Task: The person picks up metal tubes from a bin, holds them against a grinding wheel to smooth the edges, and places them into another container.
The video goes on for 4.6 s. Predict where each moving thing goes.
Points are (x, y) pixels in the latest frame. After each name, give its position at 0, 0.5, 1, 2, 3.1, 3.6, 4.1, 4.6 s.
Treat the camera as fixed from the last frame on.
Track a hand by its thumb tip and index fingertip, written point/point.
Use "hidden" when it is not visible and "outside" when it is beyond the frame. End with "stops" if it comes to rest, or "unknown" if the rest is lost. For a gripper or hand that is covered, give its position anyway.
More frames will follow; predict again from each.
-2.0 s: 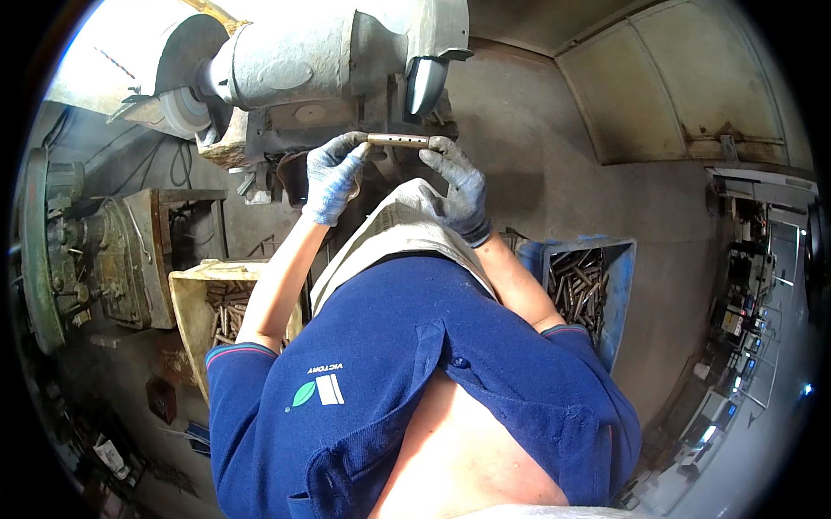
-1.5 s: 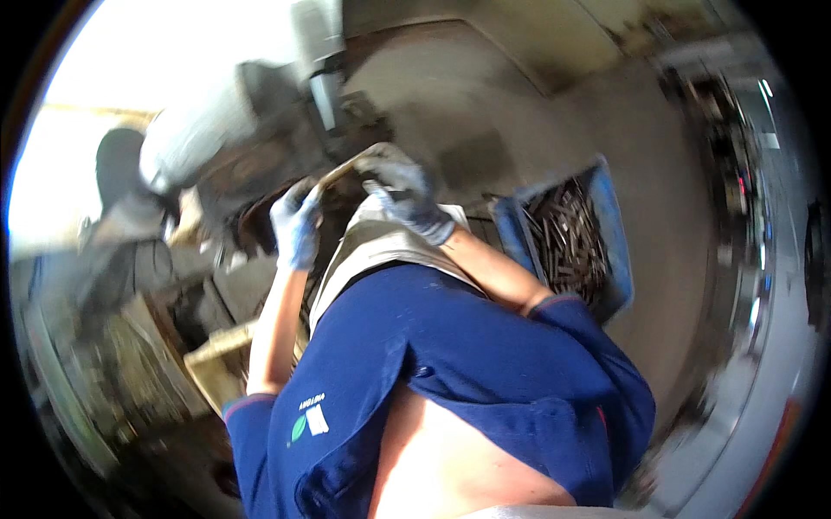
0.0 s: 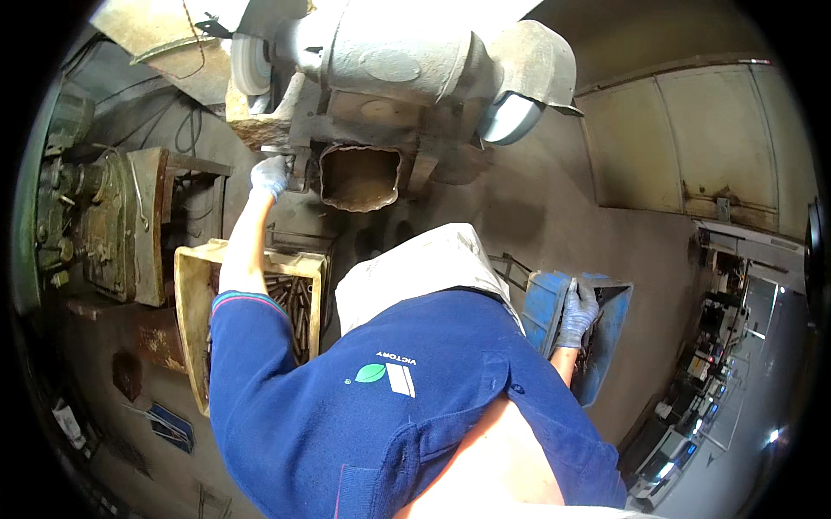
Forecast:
blue-grey work glove: hidden hidden hidden (344, 464) (319, 449) (306, 403) (306, 381) hidden
blue-grey work glove: hidden hidden hidden (339, 496) (300, 491) (278, 444) (259, 432) (317, 444)
left hand: (286, 166)/(281, 168) (283, 168)/(278, 174) (357, 313)/(338, 288) (319, 494)/(317, 484) (277, 486)/(280, 481) (268, 425)/(263, 419) (259, 418)/(246, 403) (301, 448)/(307, 430)
right hand: (571, 283)/(572, 280) (542, 264)/(542, 259) (391, 293)/(363, 297) (328, 484)/(324, 499) (314, 459)/(308, 466) (329, 381)/(316, 394) (335, 356)/(326, 360) (310, 407)/(309, 416)

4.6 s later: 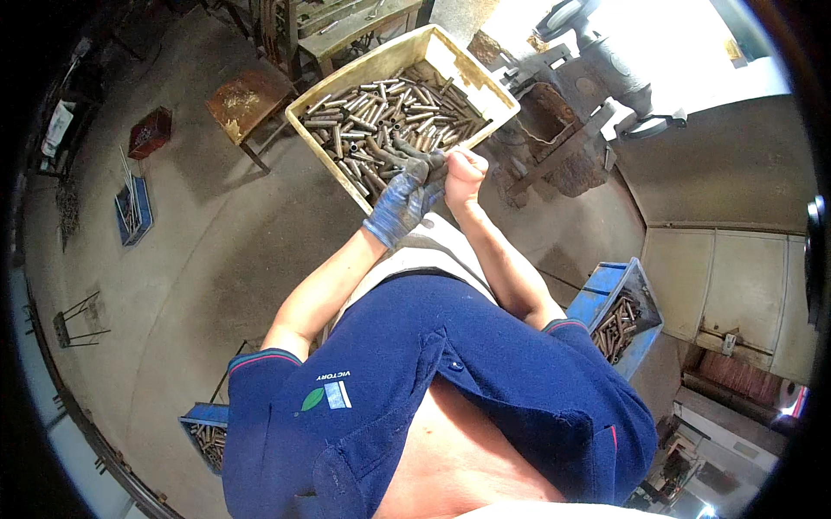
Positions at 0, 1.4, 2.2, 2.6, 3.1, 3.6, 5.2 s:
blue-grey work glove: (404, 201) (454, 157) (464, 149) (448, 149) (458, 138) (469, 151) (469, 148)
left hand: (417, 165)/(441, 158) (406, 185)/(421, 183) (357, 239)/(365, 230) (357, 241)/(364, 233) (362, 234)/(369, 227) (364, 228)/(370, 223) unknown
right hand: (452, 155)/(445, 160) (473, 98)/(472, 107) (432, 124)/(430, 121) (456, 145)/(443, 140) (489, 155)/(474, 141) (493, 175)/(483, 165) (797, 346)/(797, 365)

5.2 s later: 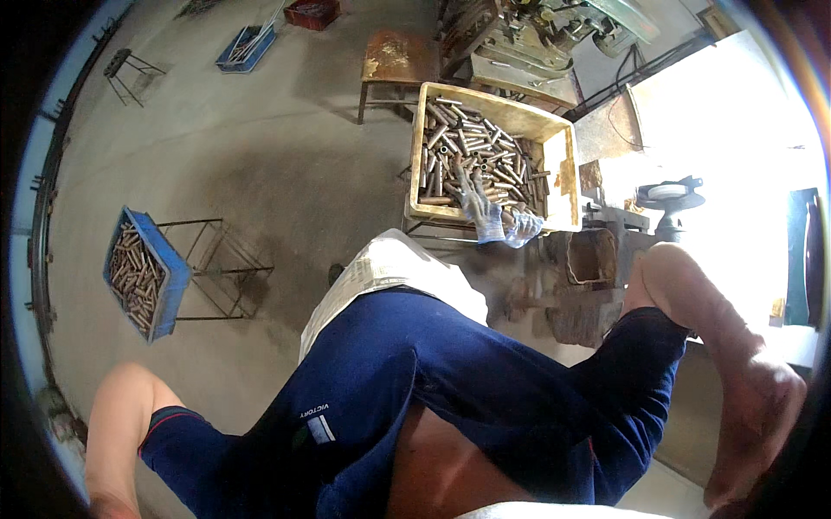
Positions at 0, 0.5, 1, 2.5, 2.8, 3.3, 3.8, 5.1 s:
white face mask: hidden hidden (69, 371) (309, 29) (342, 31) (376, 27) (389, 57) (387, 64)

